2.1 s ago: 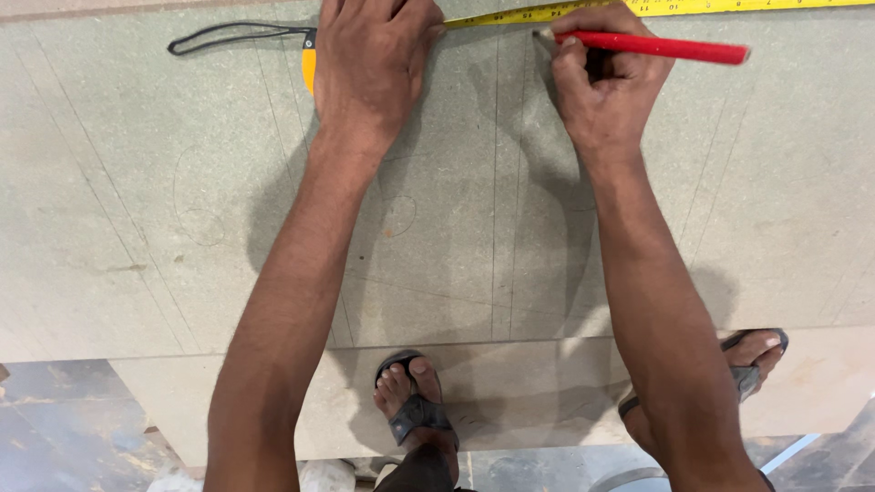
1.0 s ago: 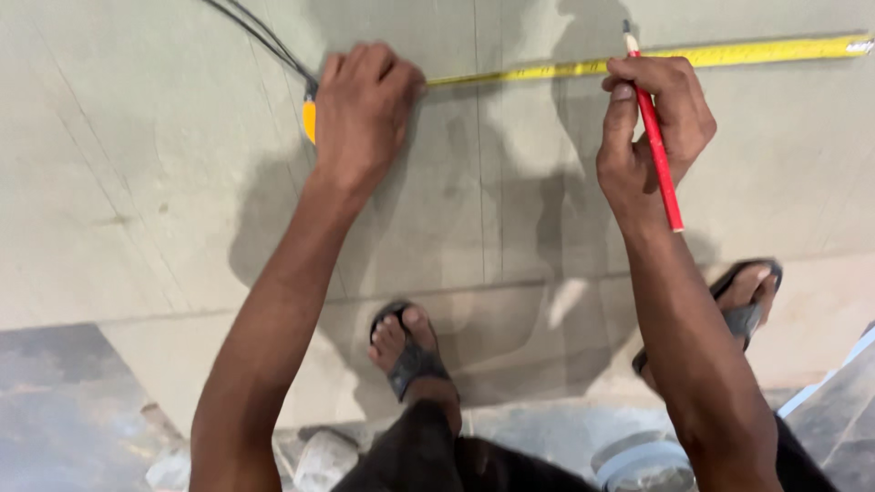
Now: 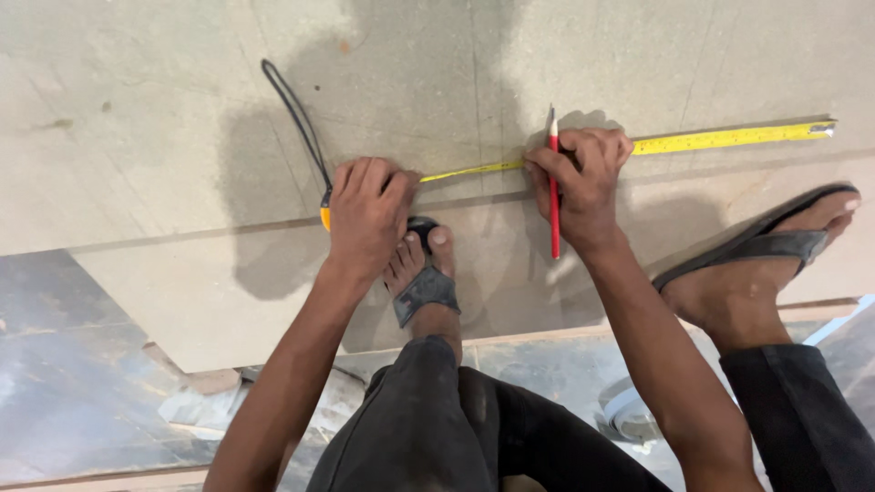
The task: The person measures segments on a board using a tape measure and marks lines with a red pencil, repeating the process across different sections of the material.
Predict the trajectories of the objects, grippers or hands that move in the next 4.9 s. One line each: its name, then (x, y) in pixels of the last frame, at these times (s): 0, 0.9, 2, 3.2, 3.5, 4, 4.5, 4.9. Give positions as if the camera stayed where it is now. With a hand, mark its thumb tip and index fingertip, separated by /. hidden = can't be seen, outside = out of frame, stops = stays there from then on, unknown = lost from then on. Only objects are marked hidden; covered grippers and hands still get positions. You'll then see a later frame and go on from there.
red pencil: (554, 184) (552, 177) (575, 221) (579, 203) stops
right hand: (528, 162)/(532, 154) (521, 156)/(528, 153) (550, 185)/(545, 161) (531, 181)/(526, 169) (529, 178)/(524, 166) (530, 179)/(525, 166) (530, 182)/(524, 171) (530, 182)/(524, 173)

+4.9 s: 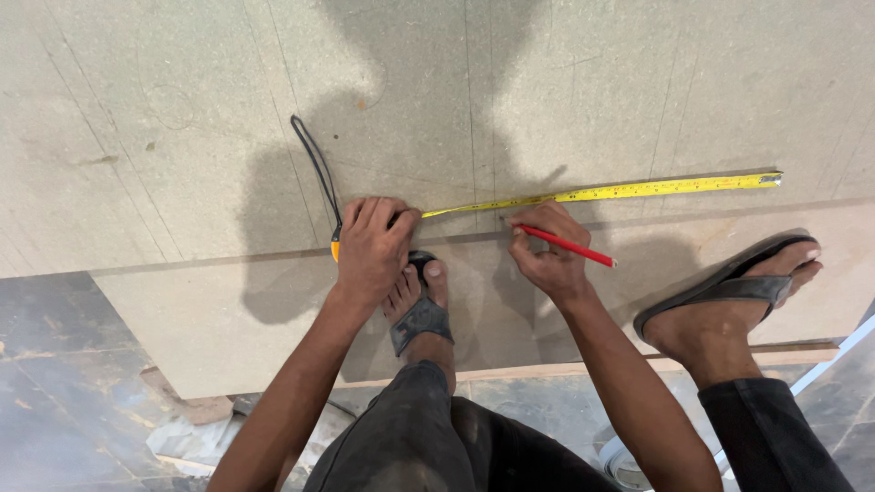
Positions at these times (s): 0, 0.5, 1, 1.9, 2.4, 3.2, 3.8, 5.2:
yellow tape measure: (336, 249) (366, 219) (301, 273) (192, 292) (189, 308) (197, 314) (96, 422) (204, 310)
red pencil: (561, 242) (691, 222) (635, 219) (575, 217) (569, 227) (602, 236) (454, 179) (432, 298)
long grey-green board: (437, 112) (437, 112) (437, 112) (337, 58) (346, 66) (394, 96) (191, 117) (363, 107)
left hand: (410, 227)/(417, 213) (390, 214)/(398, 199) (280, 205)/(292, 204) (112, 268)/(134, 251) (109, 283)/(134, 266) (116, 285)/(144, 276) (1, 401)/(26, 387) (220, 311)/(209, 292)
right hand: (519, 226)/(513, 217) (602, 193)/(588, 188) unknown

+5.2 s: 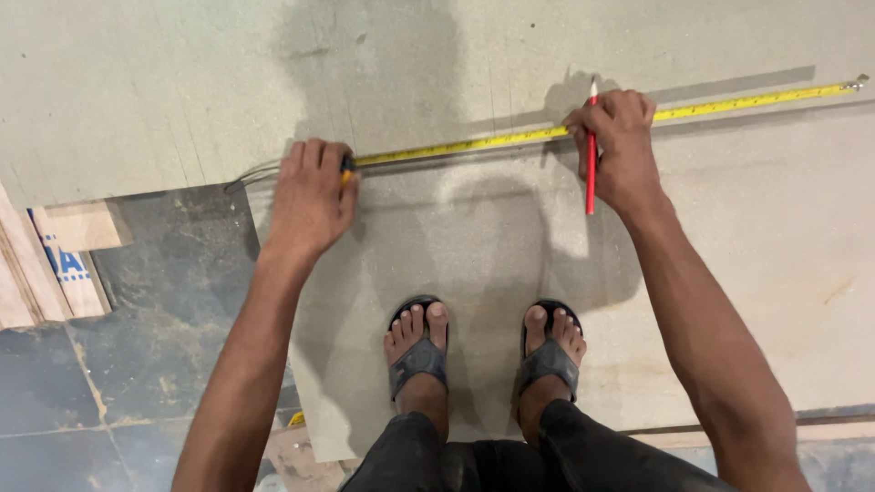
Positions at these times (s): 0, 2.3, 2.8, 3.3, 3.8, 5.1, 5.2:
yellow tape measure: (342, 168) outside outside outside outside outside outside
red pencil: (592, 148) outside outside outside outside outside outside
left hand: (351, 181)/(344, 156) outside outside outside outside outside outside
right hand: (578, 132)/(571, 125) outside outside unknown

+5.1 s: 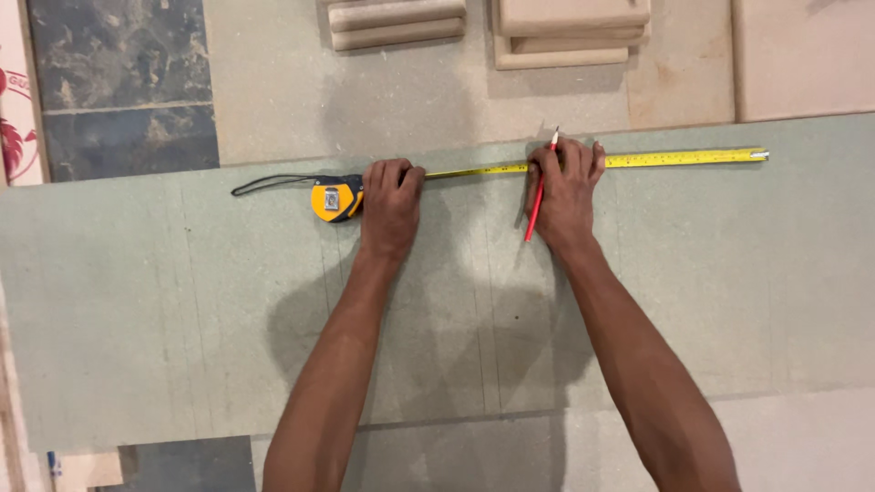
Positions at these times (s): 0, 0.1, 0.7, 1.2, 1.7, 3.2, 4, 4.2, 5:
right hand: (533, 172)/(535, 159) (531, 172)/(533, 159) (527, 170)/(531, 163) (528, 169)/(532, 161) (530, 169)/(533, 161) (515, 178)/(504, 173) stops

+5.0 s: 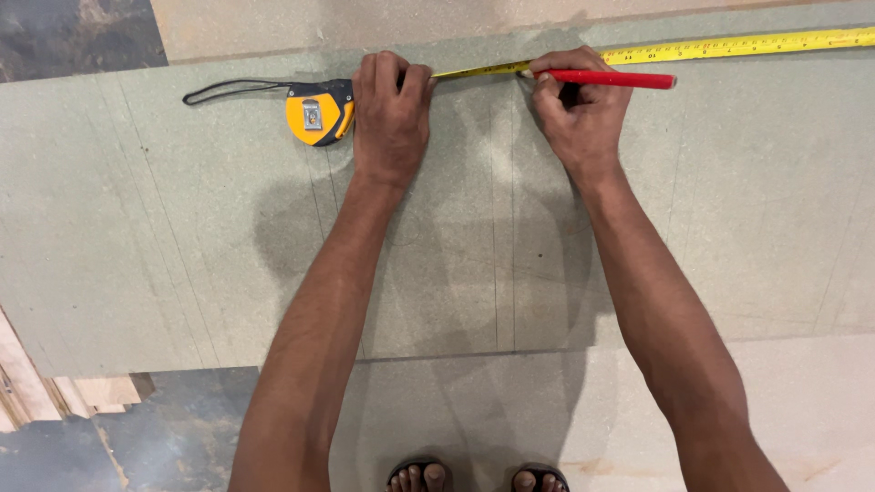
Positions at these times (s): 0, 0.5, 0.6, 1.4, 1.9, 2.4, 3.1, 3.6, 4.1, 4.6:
yellow tape measure: (319, 112) (319, 113) (319, 112) (318, 114) (318, 114) (324, 226) (355, 372) stops
red pencil: (602, 78) (601, 79) (605, 77) (603, 81) (610, 62) (591, 262) (555, 358) stops
left hand: (432, 83)/(426, 76) (434, 82)/(426, 76) (435, 82)/(426, 75) (434, 81)/(426, 77) (430, 77)/(423, 78) (416, 201)/(415, 196) (446, 350)/(450, 343) (462, 343)/(462, 341) stops
right hand: (548, 80)/(535, 74) (547, 80)/(535, 74) (551, 82)/(536, 78) (550, 78)/(538, 73) (575, 72)/(557, 73) (574, 221)/(566, 211) (536, 332)/(537, 332) (531, 325)/(535, 328) stops

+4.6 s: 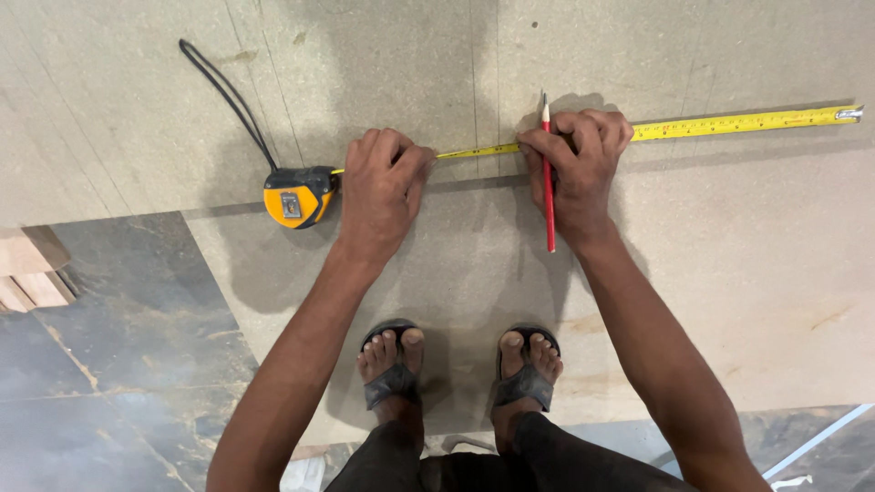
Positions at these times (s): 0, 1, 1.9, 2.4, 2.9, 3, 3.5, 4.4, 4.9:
yellow tape measure: (298, 197) (297, 191) (298, 191) (297, 194) (298, 193) (296, 195) (284, 211) (71, 219) (53, 227)
red pencil: (548, 174) (597, 178) (586, 185) (586, 186) (588, 181) (596, 181) (554, 170) (377, 158) (362, 178)
left hand: (430, 165)/(430, 159) (428, 162)/(430, 154) (428, 164)/(429, 155) (430, 163)/(429, 155) (427, 165)/(429, 157) (429, 163)/(428, 156) (384, 178)/(373, 162) (103, 225)/(76, 196) (227, 189)/(210, 174)
right hand: (519, 140)/(525, 140) (534, 167)/(532, 157) (529, 165)/(525, 155) (529, 165)/(523, 155) (533, 168)/(527, 160) (539, 167)/(530, 160) (529, 147)/(531, 143) (362, 143)/(353, 138) (350, 162)/(338, 155)

